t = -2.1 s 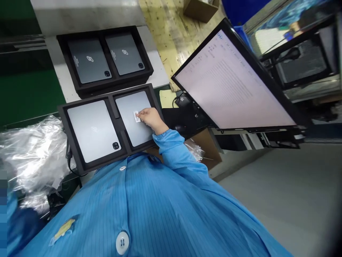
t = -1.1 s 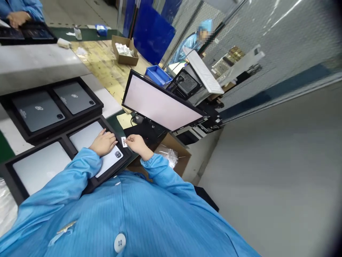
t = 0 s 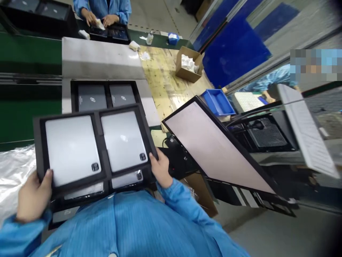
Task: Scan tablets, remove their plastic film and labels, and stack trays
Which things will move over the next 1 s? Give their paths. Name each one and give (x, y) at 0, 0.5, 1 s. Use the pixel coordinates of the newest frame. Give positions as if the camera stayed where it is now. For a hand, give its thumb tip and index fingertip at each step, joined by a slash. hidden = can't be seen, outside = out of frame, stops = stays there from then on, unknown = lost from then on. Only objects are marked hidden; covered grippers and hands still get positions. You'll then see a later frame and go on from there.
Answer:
black foam tray with two tablets: (97, 148) (110, 98) (108, 100)
gray tablet: (123, 140) (126, 96) (123, 100)
left hand: (54, 170)/(50, 171) (80, 106)/(73, 109) (56, 176)/(44, 180)
right hand: (150, 153)/(148, 145) (141, 108)/(142, 108) (146, 163)/(149, 152)

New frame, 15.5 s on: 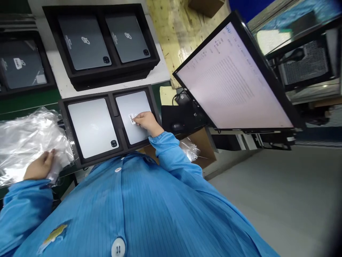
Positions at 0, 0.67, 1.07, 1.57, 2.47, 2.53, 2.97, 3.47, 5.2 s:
black foam tray with two tablets: (113, 124) (113, 124) (113, 124) (114, 125) (110, 48) (109, 45) (112, 38) stops
black foam tray with two tablets: (13, 64) (13, 64) (13, 64) (13, 64) (13, 64) (13, 64) outside outside (115, 128)
gray tablet: (135, 117) (131, 115) (130, 113) (131, 122) (129, 41) (126, 39) (127, 35) stops
black and green barcode scanner: hidden hidden hidden hidden hidden hidden (60, 130) (60, 130) (53, 134)
small white barcode label: (132, 119) (168, 117) (143, 117) hidden hidden hidden hidden hidden hidden
left hand: (55, 148)/(50, 156) (162, 122)/(157, 120) (144, 125)/(139, 124) unknown
right hand: (133, 119)/(136, 123) (165, 117)/(169, 123) (145, 118)/(147, 121) (154, 132)/(152, 120) (152, 47)/(150, 54) (152, 47)/(150, 55) (149, 69)/(152, 68) (135, 116)/(134, 118) (150, 113)/(152, 117)

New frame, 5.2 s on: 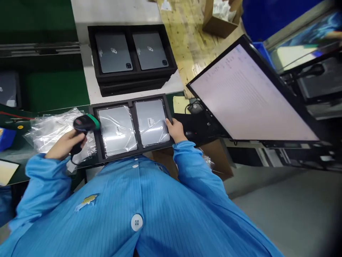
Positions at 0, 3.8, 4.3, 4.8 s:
black foam tray with two tablets: (134, 127) (151, 120) stops
black and green barcode scanner: (84, 126) hidden hidden (133, 116)
right hand: (165, 117)/(166, 122) (191, 120)/(201, 120) (191, 121)/(200, 120) (189, 124)/(199, 126)

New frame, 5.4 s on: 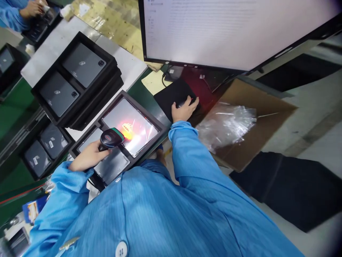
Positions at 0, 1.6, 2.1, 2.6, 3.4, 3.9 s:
black and green barcode scanner: (111, 140) hidden hidden hidden (76, 171) hidden
clear plastic film sleeve: (110, 163) (110, 163) (110, 163) (110, 163) (77, 176) (66, 184)
right hand: (176, 104)/(188, 98) (173, 98)/(186, 90) (175, 99)/(192, 88) (171, 105)/(174, 100) (105, 160)/(111, 162) (108, 157)/(110, 158)

